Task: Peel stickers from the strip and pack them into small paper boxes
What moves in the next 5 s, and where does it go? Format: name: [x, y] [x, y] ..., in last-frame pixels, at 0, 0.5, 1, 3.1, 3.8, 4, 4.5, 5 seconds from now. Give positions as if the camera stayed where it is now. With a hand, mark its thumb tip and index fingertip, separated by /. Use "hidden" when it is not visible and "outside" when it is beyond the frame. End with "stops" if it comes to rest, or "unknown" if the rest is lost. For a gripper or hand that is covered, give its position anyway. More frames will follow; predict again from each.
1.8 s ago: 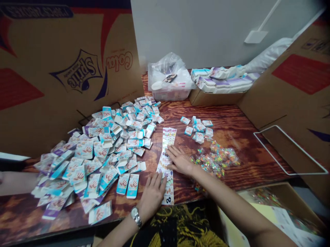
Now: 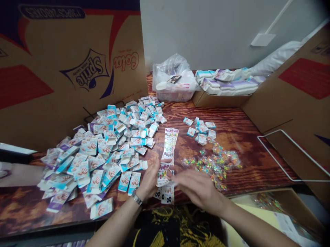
colorful sticker strip: [165, 175] [163, 170] [165, 173] [181, 158] [173, 163] [175, 161] [163, 172] [164, 166]
small blue and white paper box: hidden hidden hidden hidden [127, 145] [127, 143] [151, 164] [156, 167]
left hand: [160, 159]/[170, 160] [170, 171]/[171, 166] [163, 168]/[170, 169] unknown
right hand: [179, 185]/[170, 182] [172, 172]/[164, 168] [169, 178]/[165, 178] [182, 158]/[184, 161] [174, 164]/[173, 164] [174, 162]/[172, 162] [165, 172]/[160, 169] [169, 167]/[165, 167]

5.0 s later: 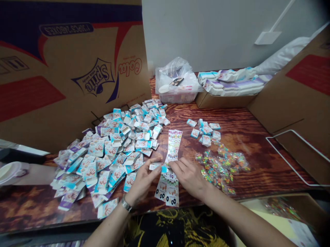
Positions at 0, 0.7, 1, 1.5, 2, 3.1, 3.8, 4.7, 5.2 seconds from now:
small blue and white paper box: [159, 168] [163, 170] [167, 170] [167, 172] [168, 173] [169, 169] [170, 171] [205, 146] [205, 146]
left hand: [161, 167]/[161, 160] [162, 176]/[163, 161] [164, 176]/[165, 161] [166, 176]/[166, 162] [167, 178]/[170, 165] [167, 176]/[166, 160] [169, 177]/[167, 160] [172, 187]/[174, 176] [174, 190]/[173, 176]
right hand: [173, 168]/[169, 168] [173, 167]/[168, 165] [171, 166]/[171, 162] [174, 171]/[169, 168] [174, 170]/[168, 166] [174, 171]/[168, 163] [175, 171]/[173, 163] [176, 163]/[173, 150] [174, 164]/[172, 161]

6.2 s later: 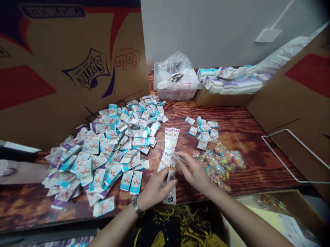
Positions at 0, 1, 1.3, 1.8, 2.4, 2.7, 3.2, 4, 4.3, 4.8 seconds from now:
colorful sticker strip: [172, 169] [193, 163] [199, 154] [188, 149] [178, 160] [170, 172] [164, 173] hidden hidden hidden
small blue and white paper box: [144, 150] [144, 150] [144, 150] [144, 150] [148, 164] [159, 169] [159, 172] [162, 174] [164, 171] [164, 171]
left hand: [175, 182]/[175, 178] [171, 178]/[167, 171] [163, 181]/[164, 175] [135, 158]/[129, 148] [150, 159]/[151, 152] [157, 161]/[156, 163] [160, 166]/[155, 168] [164, 180]/[163, 165] [157, 180]/[163, 164] [158, 178]/[163, 162]
right hand: [179, 160]/[175, 154] [184, 168]/[184, 168] [198, 154]/[197, 152] [192, 152]/[191, 150] [176, 167]/[174, 166] [174, 175]/[169, 173] [171, 175]/[170, 174] [172, 169]/[167, 168] [170, 168]/[169, 164] [171, 171]/[166, 169]

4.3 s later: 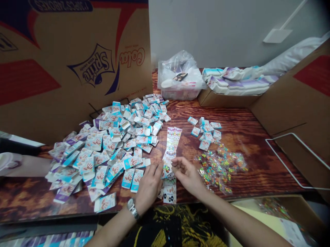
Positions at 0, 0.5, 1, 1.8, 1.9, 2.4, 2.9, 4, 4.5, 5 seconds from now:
small blue and white paper box: [166, 170] [166, 171] [169, 167] [170, 169] [168, 169] [165, 168] [166, 166] [209, 147] stops
left hand: [158, 179]/[165, 163] [160, 177]/[166, 161] [165, 177]/[170, 166] [164, 176]/[170, 167] [163, 175]/[169, 165] [163, 174]/[163, 158] [164, 173]/[163, 157] [165, 185]/[168, 176] stops
right hand: [172, 168]/[172, 163] [173, 171]/[169, 168] [174, 169]/[171, 160] [170, 170]/[169, 164] [171, 168]/[168, 165] [170, 166]/[167, 165] [172, 169]/[166, 165] [186, 149]/[186, 137] [171, 162]/[168, 156] [172, 159]/[170, 155]

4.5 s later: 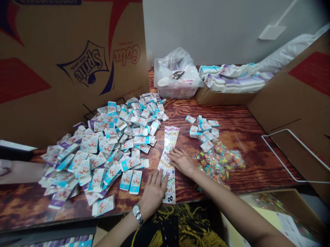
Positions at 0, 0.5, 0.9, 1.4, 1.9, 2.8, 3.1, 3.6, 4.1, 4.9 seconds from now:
colorful sticker strip: [167, 161] [167, 161] [167, 161] [167, 161] [167, 178] [168, 175] [172, 178] [195, 158] [185, 154] [162, 169]
small blue and white paper box: [130, 163] [130, 163] [130, 163] [130, 163] [130, 163] [130, 163] [130, 163] [130, 163] [130, 156] [153, 167]
left hand: [163, 186]/[168, 176] [164, 187]/[167, 176] [167, 186]/[168, 173] [168, 185]/[171, 172] [164, 160]/[176, 166] [167, 174]/[170, 175] [173, 182]/[174, 183] [164, 180]/[165, 174] [135, 163]/[140, 153] [156, 163]/[151, 159]
right hand: [169, 162]/[166, 156] [170, 159]/[168, 155] [172, 157]/[170, 156] [173, 160]/[171, 155] [177, 193]/[169, 195] [171, 180]/[166, 177] [171, 181]/[171, 174] [198, 157]/[198, 155] [185, 154]/[185, 153] [168, 171]/[166, 174]

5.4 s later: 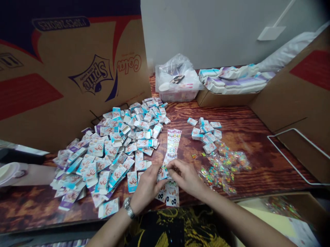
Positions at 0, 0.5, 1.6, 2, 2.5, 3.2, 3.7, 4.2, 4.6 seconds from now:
colorful sticker strip: [173, 156] [173, 156] [173, 156] [173, 156] [173, 156] [173, 156] [168, 156] [172, 171] [163, 170]
small blue and white paper box: [162, 173] [165, 172] [168, 171] [168, 171] [170, 168] [212, 148] stops
left hand: [165, 179]/[165, 165] [164, 179]/[166, 165] [166, 178]/[165, 163] [165, 176]/[164, 161] [170, 177]/[167, 160] [169, 187]/[171, 175] [165, 168]/[175, 172] [173, 177]/[175, 176] [171, 179]/[172, 170]
right hand: [170, 171]/[167, 171] [171, 172]/[168, 169] [170, 169]/[168, 167] [172, 170]/[166, 166] [176, 169]/[172, 162] [173, 164]/[170, 155] [182, 168]/[174, 163] [179, 165]/[171, 160] [174, 180]/[165, 173]

